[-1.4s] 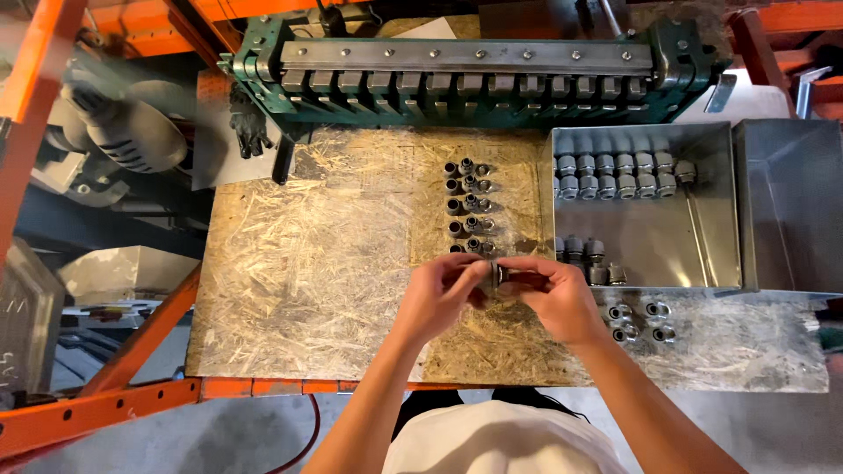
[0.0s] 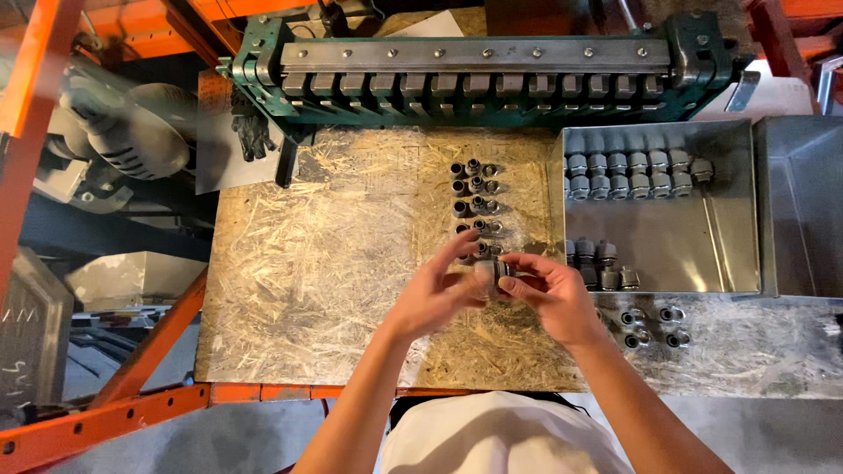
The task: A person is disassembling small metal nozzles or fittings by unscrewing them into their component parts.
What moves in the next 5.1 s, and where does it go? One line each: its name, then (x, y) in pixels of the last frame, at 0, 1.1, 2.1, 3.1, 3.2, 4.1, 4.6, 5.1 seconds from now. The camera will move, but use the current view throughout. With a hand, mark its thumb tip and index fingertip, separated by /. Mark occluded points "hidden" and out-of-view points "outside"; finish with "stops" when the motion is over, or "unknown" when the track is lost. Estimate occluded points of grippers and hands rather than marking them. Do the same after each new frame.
metal hex fitting body: (490, 274) (510, 266) (487, 274) (495, 274) (494, 274) (490, 275) stops
left hand: (492, 281)/(480, 229) (474, 292)/(464, 273) (491, 285)/(487, 263) (498, 286)/(496, 261) (495, 285)/(492, 262) (492, 287)/(492, 268) (488, 289)/(483, 263) (467, 329)/(453, 318)
right hand: (498, 280)/(498, 262) (522, 283)/(521, 257) (503, 289)/(503, 269) (517, 258)/(506, 257) (524, 256)/(514, 240) (511, 279)/(507, 261) (508, 273)/(503, 256) (640, 265)/(650, 262)

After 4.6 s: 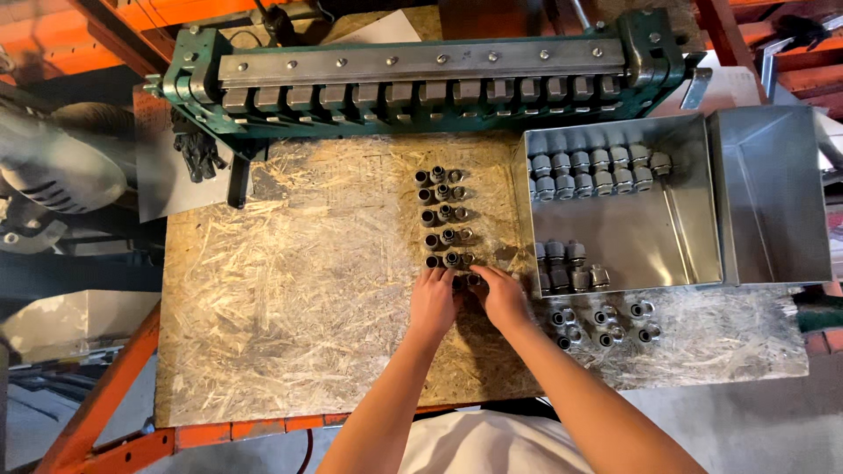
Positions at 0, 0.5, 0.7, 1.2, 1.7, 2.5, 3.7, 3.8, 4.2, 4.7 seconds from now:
metal hex fitting body: (599, 276) (599, 276) (599, 275) (549, 301) (481, 339) (461, 335) (465, 331) (468, 330) (505, 324) (480, 334)
left hand: (460, 298)/(452, 272) (441, 344)/(425, 334) (446, 351)/(434, 343) (516, 333)/(514, 276) (490, 334)/(483, 300) (443, 299)/(450, 298) (476, 333)/(471, 302) (470, 310)/(469, 302) (446, 327)/(436, 307) (456, 323)/(452, 312)
right hand: (478, 281)/(472, 264) (604, 263)/(614, 259) (591, 274)/(598, 266) (535, 311)/(541, 271) (495, 318)/(490, 298) (479, 311)/(477, 293) (482, 312)/(479, 296) (481, 320)/(478, 300) (513, 318)/(513, 300) (495, 328)/(497, 311)

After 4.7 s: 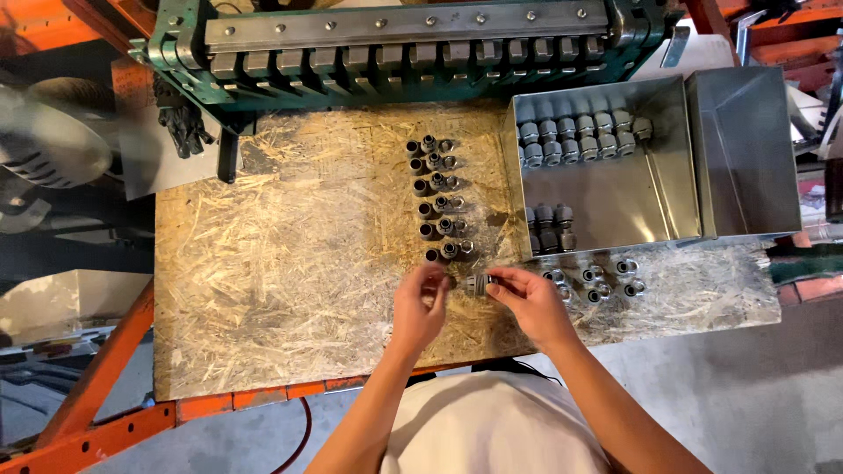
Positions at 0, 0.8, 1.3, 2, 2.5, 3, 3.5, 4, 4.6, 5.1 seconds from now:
metal hex fitting body: (476, 284) (462, 269) (454, 269) (457, 268) (438, 278) (456, 274) stops
metal hex fitting body: (568, 240) (568, 240) (568, 240) (568, 240) (568, 240) (568, 240) (568, 240) (568, 240) (566, 238) (492, 266)
left hand: (450, 283)/(446, 273) (459, 274)/(457, 256) (452, 275)/(448, 257) (458, 273)/(453, 255) (454, 284)/(448, 270) (459, 288)/(450, 266) (462, 291)/(452, 265) (464, 291)/(450, 264) (454, 332)/(436, 311) (479, 288)/(485, 248)
right hand: (489, 285)/(489, 271) (476, 277)/(471, 255) (506, 251)/(489, 254) (480, 243)/(474, 246) (487, 272)/(485, 271) (473, 275)/(467, 259) (489, 278)/(475, 264) (478, 276)/(479, 262) (557, 234)/(573, 234) (498, 280)/(498, 248)

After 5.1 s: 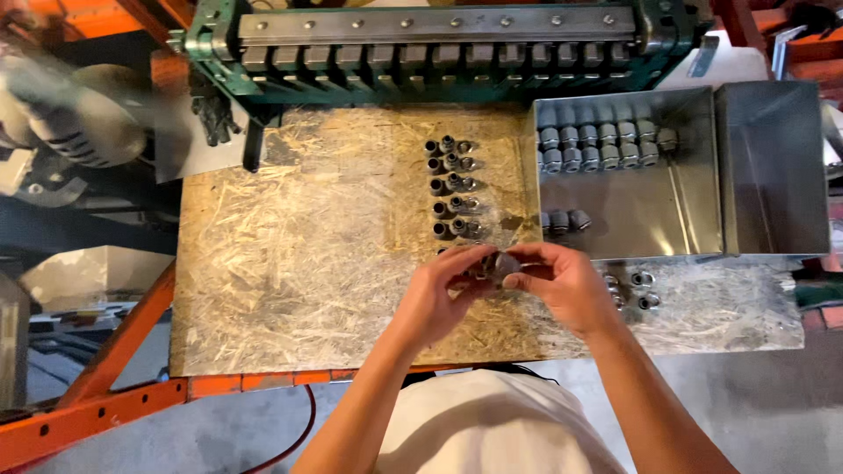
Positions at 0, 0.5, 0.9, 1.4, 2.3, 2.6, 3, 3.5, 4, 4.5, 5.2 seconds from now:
metal hex fitting body: (501, 266) (437, 288) (401, 285) (378, 281) (391, 288) (433, 298) (467, 323) (497, 314) (484, 308) (473, 290) (478, 290)
left hand: (487, 287)/(495, 247) (429, 298)/(431, 271) (386, 303)/(389, 265) (354, 280)/(370, 248) (385, 272)/(392, 290) (417, 261)/(429, 313) (458, 305)/(466, 321) (452, 316)/(446, 293) (491, 320)/(482, 295) (475, 299)/(471, 277) (479, 299)/(474, 278)
right hand: (507, 281)/(509, 250) (441, 290)/(442, 272) (408, 288)/(415, 270) (385, 283)/(393, 267) (389, 299)/(393, 276) (437, 312)/(439, 289) (485, 328)/(478, 305) (503, 322)/(506, 304) (495, 309)/(491, 294) (488, 307)/(488, 277) (512, 272)/(501, 267)

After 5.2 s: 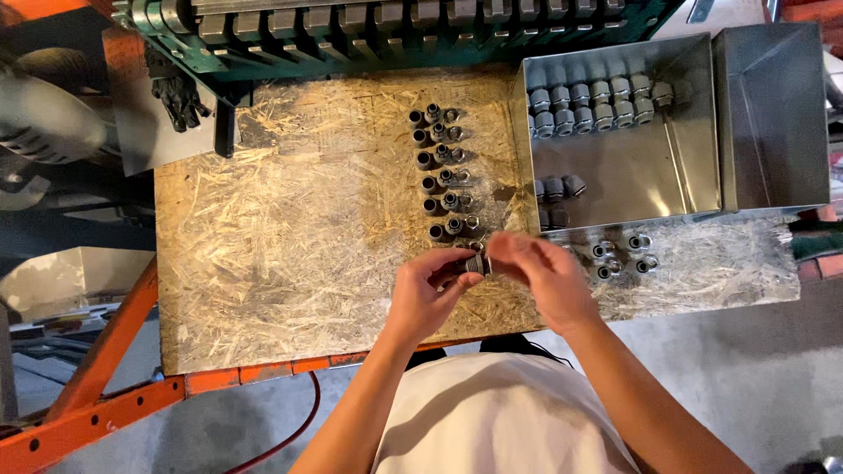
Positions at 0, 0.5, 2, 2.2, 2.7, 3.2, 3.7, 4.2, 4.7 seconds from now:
metal hex fitting body: (476, 265) (471, 286) (465, 277) stops
metal hex fitting body: (574, 186) (574, 186) (574, 186) (574, 186) (595, 166) (431, 259) (372, 263) (386, 257) (391, 250)
left hand: (477, 274)/(470, 252) (470, 271)/(471, 282) (452, 306)/(440, 275) (445, 311)/(433, 289) (454, 301)/(442, 286) (438, 275)/(435, 242) (358, 248)/(375, 252) (366, 244)/(380, 223) (401, 255)/(397, 208)
right hand: (510, 243)/(498, 238) (494, 298)/(479, 275) (544, 239)/(550, 233) (587, 193)/(599, 176) (584, 173)/(596, 160) (438, 253)/(430, 242) (395, 269)/(399, 244) (403, 257)/(405, 238) (411, 248)/(410, 233)

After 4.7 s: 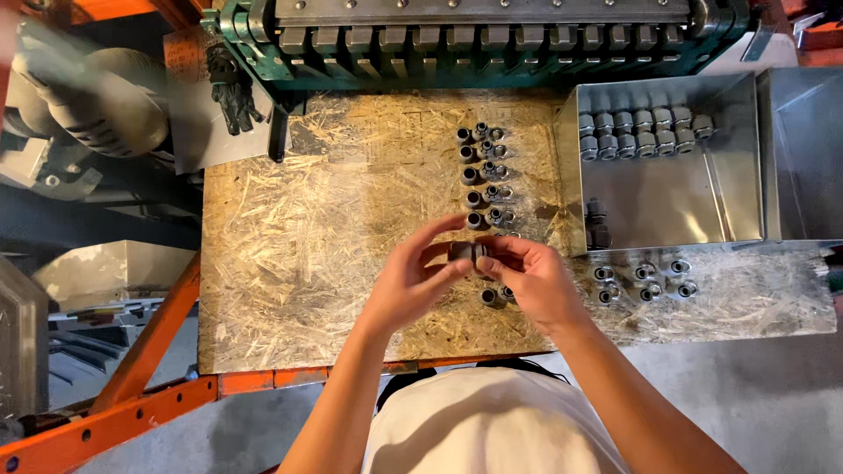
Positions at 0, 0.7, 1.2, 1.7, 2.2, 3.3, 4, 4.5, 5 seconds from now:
metal hex fitting body: (466, 255) (488, 250) (485, 275) (459, 258) (426, 253) (419, 256) (419, 140) (418, 144) (414, 146)
metal sleeve cap: hidden (409, 208) (399, 143) stops
thin metal ring nut: hidden hidden hidden hidden hidden (434, 254) (430, 132) stops
left hand: (478, 261)/(469, 216) (425, 219)/(412, 199) (394, 157)/(408, 137) (466, 272)/(466, 244) (432, 267)/(422, 233) (426, 266)/(419, 242) (418, 149)/(422, 128) (418, 155)/(412, 119) (401, 330)/(391, 313)
right hand: (474, 257)/(470, 243) (496, 261)/(498, 239) (494, 282)/(494, 265) (470, 264)/(470, 248) (444, 259)/(435, 234) (444, 266)/(431, 242) (435, 141)/(433, 120) (440, 139)/(436, 121) (630, 238)/(630, 224)

